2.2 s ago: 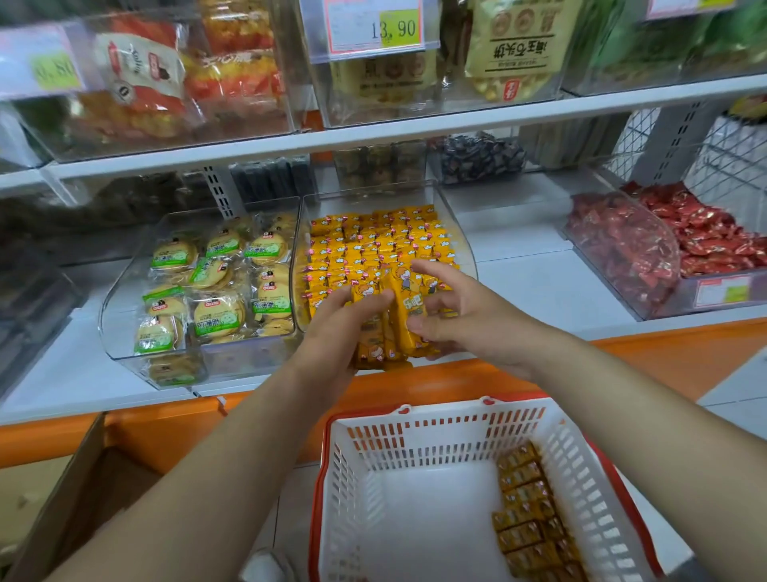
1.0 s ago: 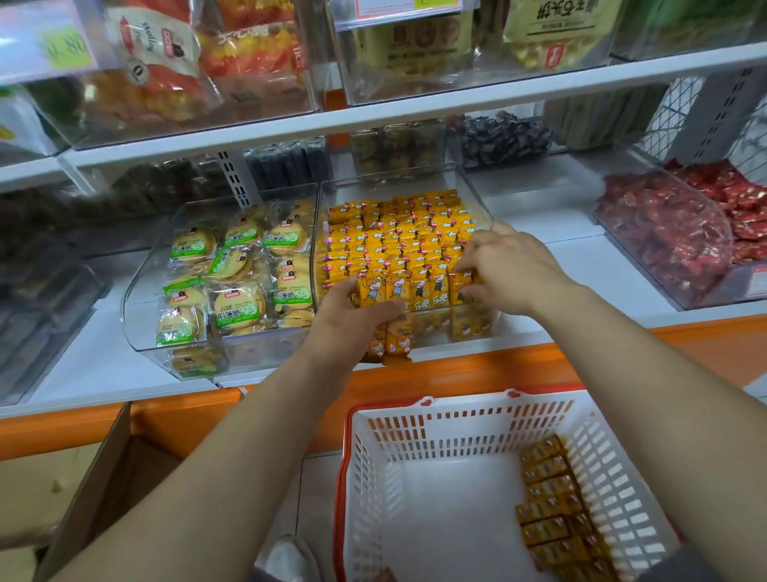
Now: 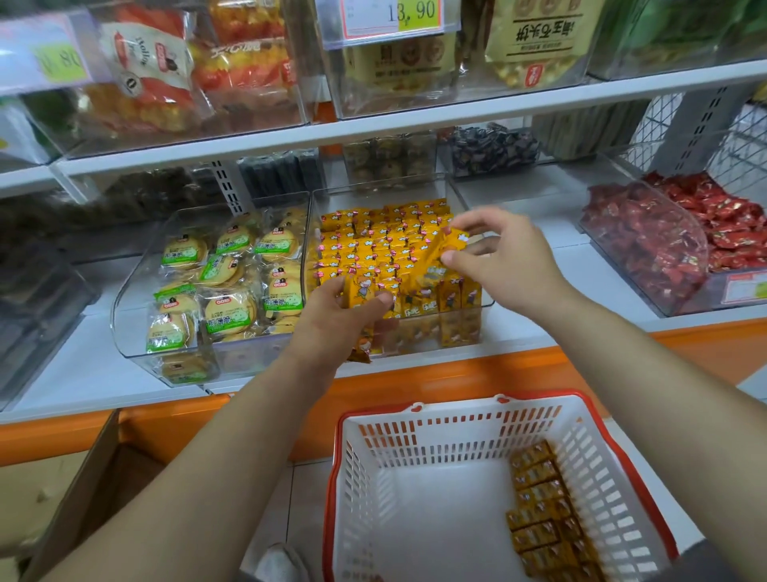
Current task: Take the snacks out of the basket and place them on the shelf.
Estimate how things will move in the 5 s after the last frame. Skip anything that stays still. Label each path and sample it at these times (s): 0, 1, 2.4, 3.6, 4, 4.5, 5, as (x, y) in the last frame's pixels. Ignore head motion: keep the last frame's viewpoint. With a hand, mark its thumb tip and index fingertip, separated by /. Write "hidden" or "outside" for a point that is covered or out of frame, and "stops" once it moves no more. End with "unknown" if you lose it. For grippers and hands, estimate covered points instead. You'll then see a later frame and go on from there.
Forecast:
white basket with red rim: (485, 504) (485, 504) (485, 504) (485, 504) (485, 504) (466, 531) (459, 519)
yellow snack packet: (434, 260) (433, 300) hidden hidden hidden hidden hidden
yellow snack packet: (360, 314) (367, 322) (371, 298) hidden hidden hidden hidden
left hand: (390, 297)/(371, 291) (390, 301)/(384, 299) (368, 270)/(373, 259) (392, 276)/(393, 268) (472, 435)/(469, 429) (555, 527)/(510, 495) (563, 505)/(525, 492)
right hand: (441, 251)/(448, 226) (427, 295)/(428, 304) (410, 304)/(400, 300) (414, 311)/(414, 271) (557, 400)/(555, 381) (618, 480)/(619, 486) (622, 478)/(622, 491)

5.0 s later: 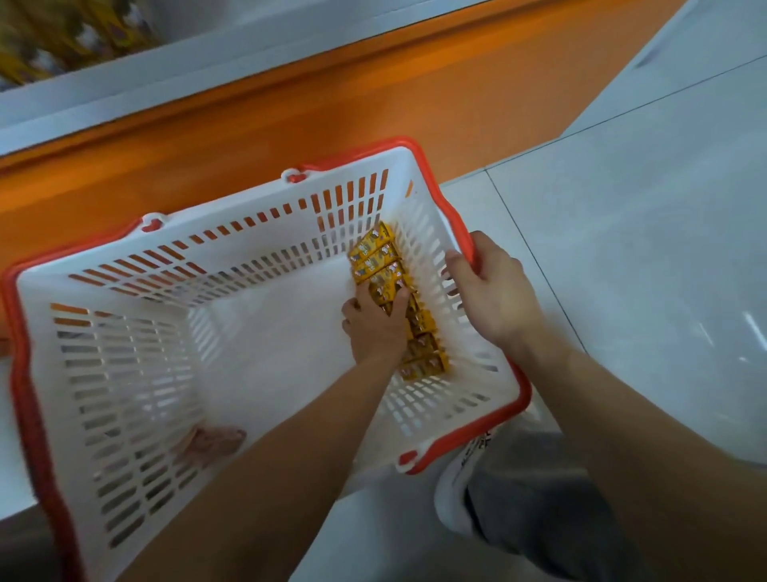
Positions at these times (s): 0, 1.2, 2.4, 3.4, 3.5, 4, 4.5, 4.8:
white basket with red rim: (270, 348) (250, 363) stops
yellow snack packet: (393, 300) (37, 315) hidden hidden hidden outside hidden hidden

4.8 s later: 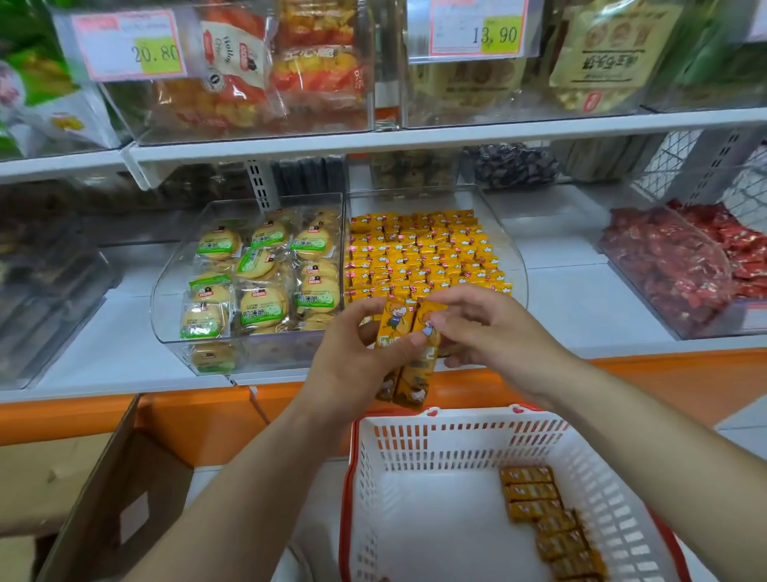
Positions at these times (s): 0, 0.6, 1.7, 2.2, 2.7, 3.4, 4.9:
yellow snack packet: (421, 352) (405, 298) hidden hidden hidden hidden hidden
yellow snack packet: (391, 342) (341, 321) (373, 303) (382, 307) (386, 309) hidden hidden
left hand: (433, 333)/(401, 300) (354, 318)/(343, 300) (381, 321)/(371, 298) (369, 331)/(340, 324) (368, 331)/(338, 325) (474, 447)/(461, 428) (511, 565)/(496, 525)
right hand: (432, 317)/(422, 299) (404, 290)/(403, 273) (381, 281)/(378, 260) (375, 303)/(374, 286) (376, 303)/(376, 305) (550, 395)/(550, 386) (544, 578)/(540, 567)

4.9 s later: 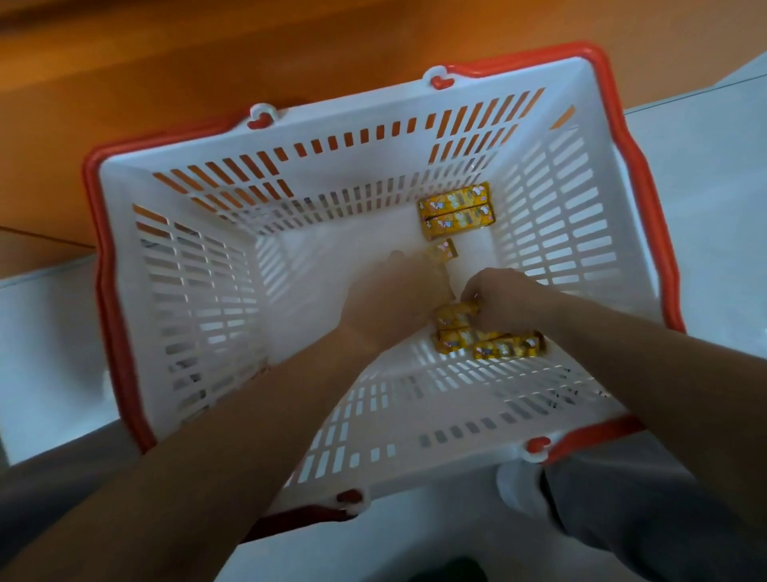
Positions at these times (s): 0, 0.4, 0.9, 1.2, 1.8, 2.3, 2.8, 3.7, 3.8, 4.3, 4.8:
yellow snack packet: (461, 314) (462, 286) (445, 178) hidden hidden hidden hidden hidden hidden hidden hidden
yellow snack packet: (434, 286) (421, 285) (314, 163) hidden hidden hidden hidden hidden hidden hidden hidden
left hand: (427, 310)/(411, 271) (414, 321)/(397, 267) (314, 219)/(239, 118) unknown
right hand: (464, 317)/(461, 303) (455, 288)/(457, 264) (469, 196)/(481, 128) unknown

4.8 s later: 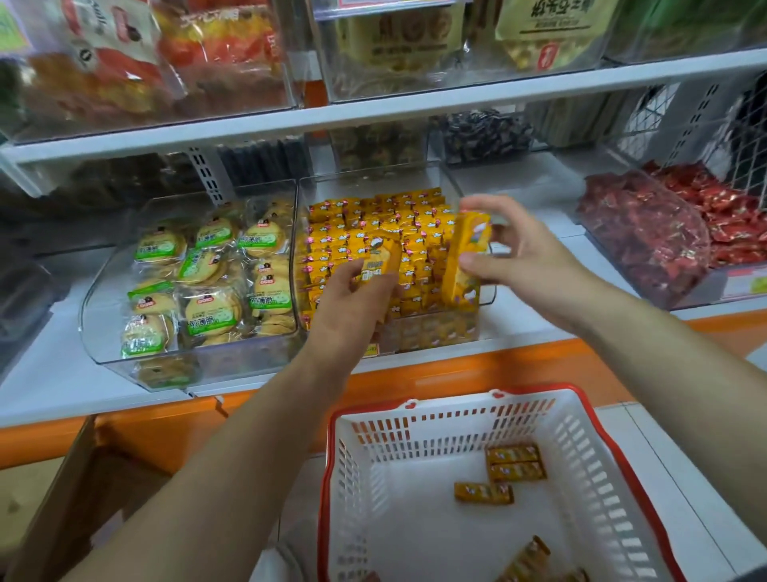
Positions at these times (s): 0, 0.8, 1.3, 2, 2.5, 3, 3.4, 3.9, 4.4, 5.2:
yellow snack packet: (465, 258) (469, 301) hidden hidden hidden hidden hidden hidden hidden hidden
yellow snack packet: (376, 266) (373, 281) (408, 285) (460, 264) (455, 294) (452, 303) stops
left hand: (389, 267)/(376, 258) (388, 289)/(362, 260) (413, 280)/(398, 269) (420, 250)/(427, 236) (436, 271)/(439, 275) (459, 246)/(464, 251) (474, 264)/(471, 266) (466, 250)/(462, 253) (469, 253)/(465, 255) (469, 242)/(462, 247)
right hand: (455, 264)/(459, 207) (461, 284)/(449, 268) (432, 279)/(409, 256) (455, 277)/(451, 227) (458, 298)/(450, 280) (488, 315)/(469, 280) (492, 319)/(471, 283) (477, 286)/(466, 291) (484, 294)/(469, 278) (477, 299)/(462, 271)

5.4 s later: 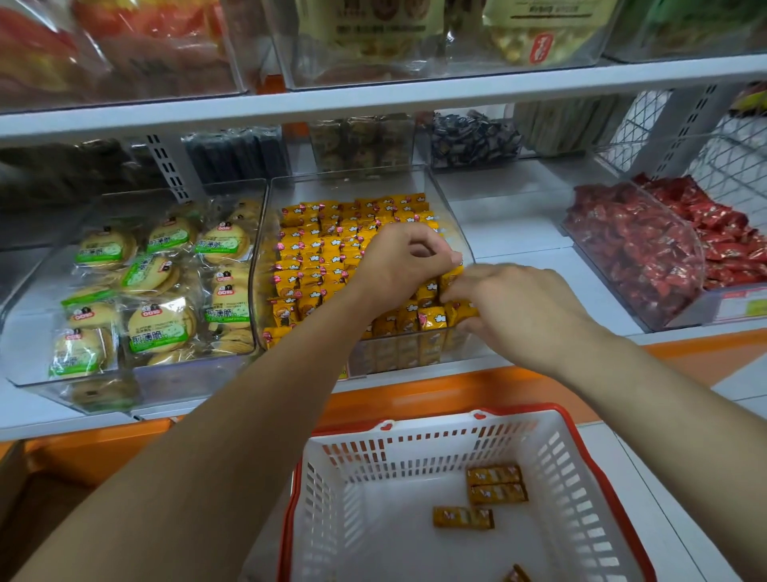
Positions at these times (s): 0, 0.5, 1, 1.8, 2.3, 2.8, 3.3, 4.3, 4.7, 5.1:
bunch of three yellow snack packets: (487, 494) (487, 494) (487, 494) (487, 494) (493, 491) (506, 492) (503, 505) (416, 480) (318, 473) (287, 423)
pair of yellow snack packets: (516, 575) (516, 575) (516, 575) (516, 575) outside outside outside (475, 468) (404, 448) (384, 397)
left hand: (453, 259)/(445, 261) (452, 270)/(450, 271) (449, 281)/(451, 286) (489, 478)/(483, 478) (468, 540)/(470, 500) (500, 525)/(493, 495) (495, 546)/(487, 486) (466, 477)/(455, 456) (373, 465)/(337, 407) (308, 405)/(305, 382)
right hand: (450, 321)/(435, 293) (459, 342)/(441, 314) (460, 327)/(449, 285) (532, 471)/(529, 472) outside outside outside (464, 469)/(440, 454) (366, 467)/(378, 414) (354, 407)/(365, 354)

